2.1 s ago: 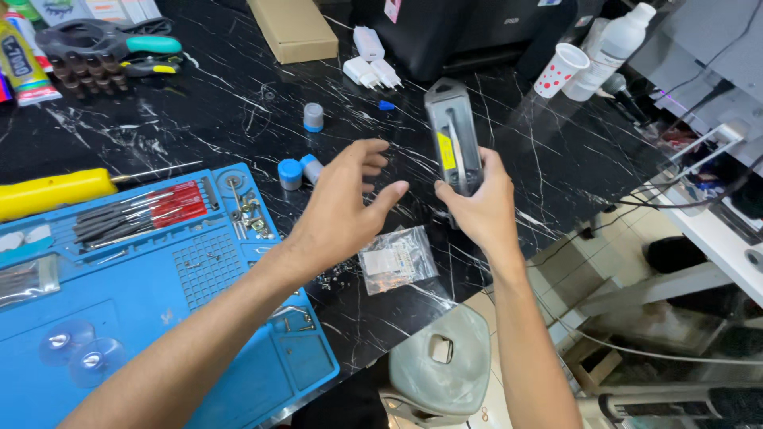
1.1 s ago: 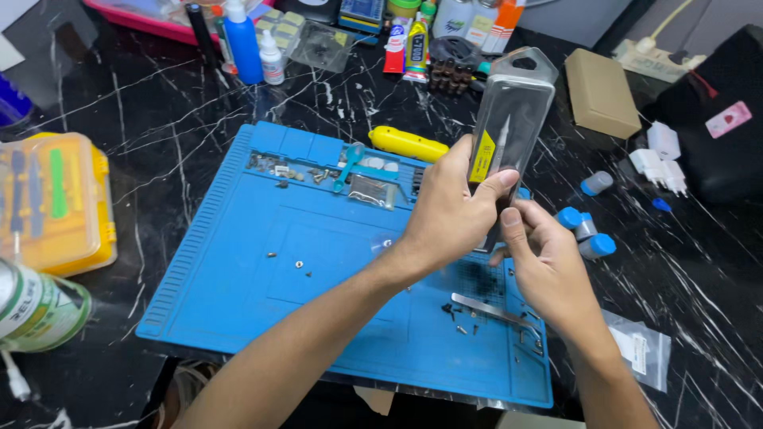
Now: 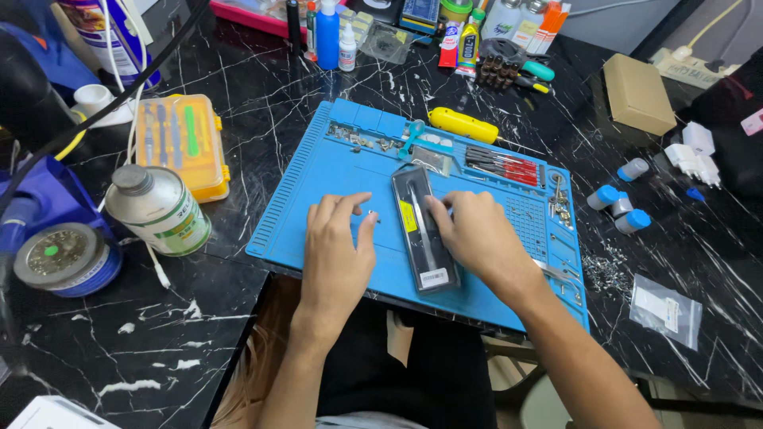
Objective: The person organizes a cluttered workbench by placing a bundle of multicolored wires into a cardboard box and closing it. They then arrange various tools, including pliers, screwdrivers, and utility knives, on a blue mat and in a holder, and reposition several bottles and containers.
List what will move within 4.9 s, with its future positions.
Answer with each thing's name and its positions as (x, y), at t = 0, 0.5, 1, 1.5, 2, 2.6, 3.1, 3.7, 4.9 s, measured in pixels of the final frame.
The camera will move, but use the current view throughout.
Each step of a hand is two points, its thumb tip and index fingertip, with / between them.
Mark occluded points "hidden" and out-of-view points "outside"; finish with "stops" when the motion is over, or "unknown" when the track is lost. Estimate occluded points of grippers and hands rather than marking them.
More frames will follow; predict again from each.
yellow tool kit box with clear lid: (181, 145) (181, 145) (178, 119) (488, 160) outside (723, 317) (759, 311) (715, 333) (715, 333)
left hand: (373, 214)/(371, 197) (338, 175)/(300, 141) (224, 137)/(131, 94) (500, 196)/(445, 116) (758, 384)/outside (714, 359)/(714, 275) (686, 309)/(698, 262) (408, 209)/(409, 166) unknown
right hand: (434, 200)/(442, 214) (452, 212)/(443, 175) (428, 211)/(426, 181) (543, 193)/(531, 164) outside outside (741, 283)/outside (418, 216)/(415, 174) outside

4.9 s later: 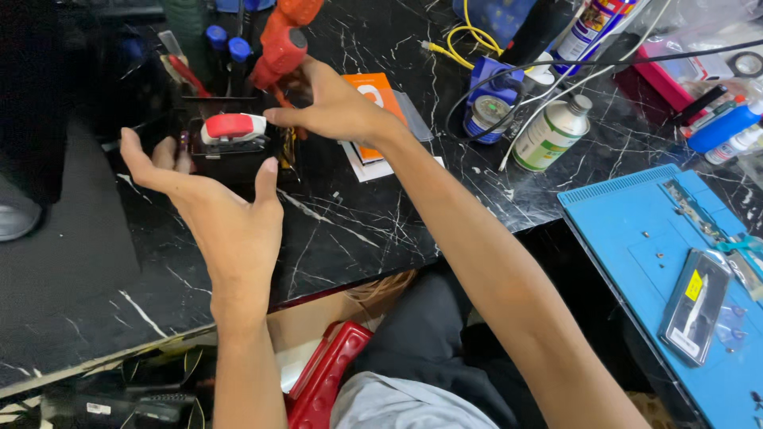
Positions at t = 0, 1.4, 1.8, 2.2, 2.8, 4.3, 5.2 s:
black holder full of tools: (232, 129) (480, 137) (725, 274) (710, 254) (656, 136) (644, 122) (651, 120)
left hand: (271, 161)/(138, 131) (514, 174)/(436, 83) (750, 321)/(732, 197) (731, 290)/(734, 175) (670, 153)/(637, 90) (657, 130)/(629, 100) (667, 167)/(633, 114)
right hand: (264, 116)/(280, 93) (492, 113)/(499, 72) (735, 259)/(761, 238) (730, 253)/(750, 246) (682, 135)/(701, 131) (656, 113)/(687, 121) (738, 148)/(753, 136)

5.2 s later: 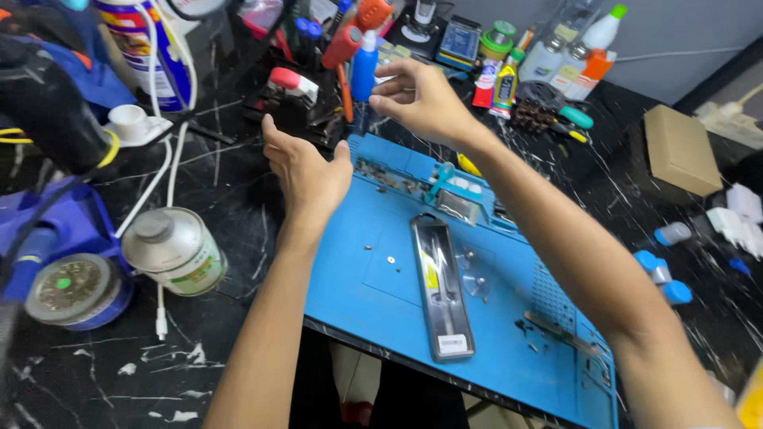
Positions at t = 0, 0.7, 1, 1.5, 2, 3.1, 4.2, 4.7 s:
black holder full of tools: (300, 98) (300, 98) (300, 98) (300, 98) (300, 98) (303, 94) (285, 91) (294, 89)
blue silicone work mat: (459, 274) (437, 250) (439, 258) (442, 256) (441, 258) (457, 264) stops
left hand: (341, 148)/(269, 118) (324, 235)/(314, 216) (311, 242)/(312, 217) (321, 242)/(317, 212) (316, 234)/(309, 204) (338, 150)/(246, 105) (324, 138)/(238, 95) (345, 128)/(227, 79)
right hand: (371, 104)/(376, 78) (626, 312)/(618, 289) (619, 320)/(616, 289) (614, 311)/(613, 284) (611, 289)/(611, 272) (343, 131)/(357, 91) (332, 122)/(339, 88) (361, 43)/(357, 35)

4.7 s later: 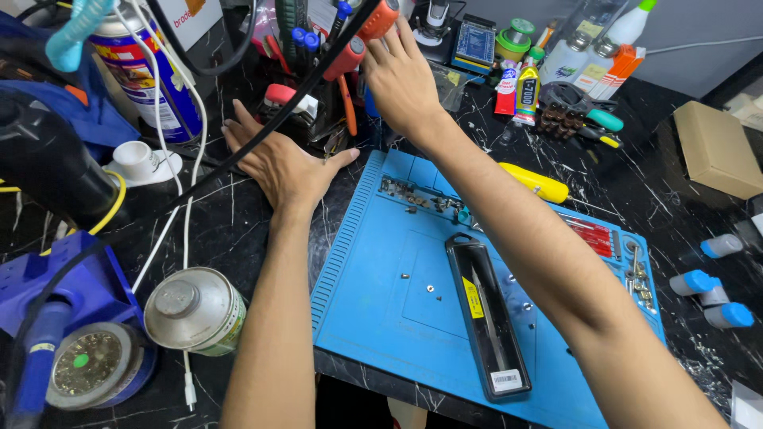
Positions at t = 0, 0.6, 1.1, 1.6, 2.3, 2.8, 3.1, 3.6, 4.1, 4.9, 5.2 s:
black holder full of tools: (304, 110) (305, 110) (303, 108) (301, 106) (299, 105) (297, 108) (295, 109) (297, 102) (303, 88) stops
small tube with orange cap: hidden hidden hidden hidden hidden (377, 114) (370, 115) (361, 116) (392, 109) (384, 119) (370, 121)
slim black tube: hidden hidden hidden hidden hidden hidden hidden hidden (381, 133) (365, 113) (353, 111)
left hand: (359, 148)/(234, 105) (355, 148)/(235, 100) (353, 151)/(240, 104) (351, 155)/(247, 111) (339, 152)/(253, 114) (339, 150)/(251, 116) (340, 146)/(245, 111) (338, 147)/(246, 106) (349, 137)/(251, 92) (348, 136)/(261, 87) (342, 136)/(261, 85)
right hand: (373, 59)/(368, 51) (373, 45)/(360, 51) (353, 55)/(346, 57) (363, 78)/(371, 73) (370, 104)/(378, 109) (382, 85)/(386, 76) (363, 105)/(356, 91) (373, 123)/(378, 117) (392, 115)/(399, 105) (359, 132)/(368, 118) (347, 133)/(358, 114)

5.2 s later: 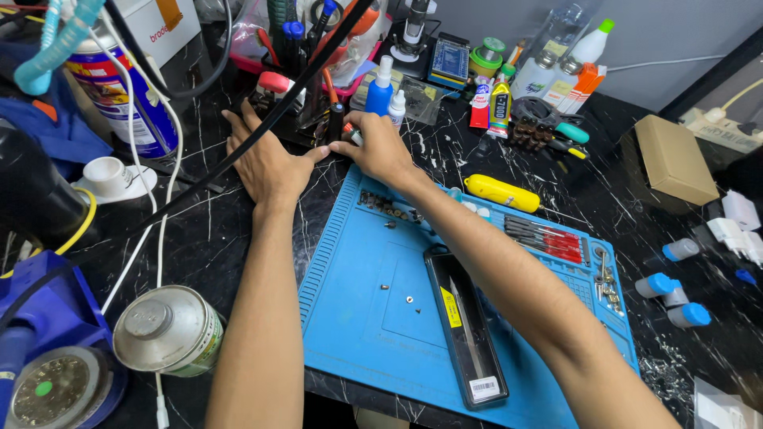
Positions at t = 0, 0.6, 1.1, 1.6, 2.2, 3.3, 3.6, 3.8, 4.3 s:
blue spray bottle: (379, 92) (379, 92) (379, 92) (379, 92) (356, 87) stops
small white dropper bottle: (397, 108) (397, 108) (397, 108) (396, 107) hidden (374, 106) stops
small tube with orange cap: (353, 135) (356, 128) (344, 119) stops
right hand: (330, 146)/(341, 128) (349, 128)/(348, 105) (340, 133)/(341, 113) (382, 109)/(404, 65) (353, 110)/(359, 73) (362, 146)/(368, 138) (348, 140)/(349, 130) stops

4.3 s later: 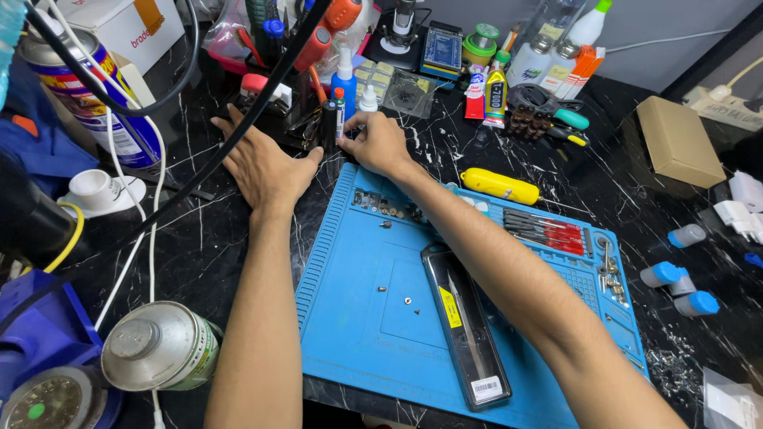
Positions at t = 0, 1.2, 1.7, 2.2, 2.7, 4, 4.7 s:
thin black pry stick: (187, 191) (187, 191) (158, 211) (488, 222) (552, 263) hidden hidden
left hand: (321, 152)/(230, 109) (308, 186)/(239, 150) (198, 189)/(200, 187) (490, 279)/(450, 230) (509, 307)/(487, 256) (339, 187)/(343, 153) (347, 220)/(349, 199)
right hand: (341, 142)/(342, 129) (459, 306)/(453, 259) (449, 297)/(451, 276) (517, 286)/(518, 245) (529, 279)/(537, 248) (302, 0)/outside (340, 203)/(344, 163)

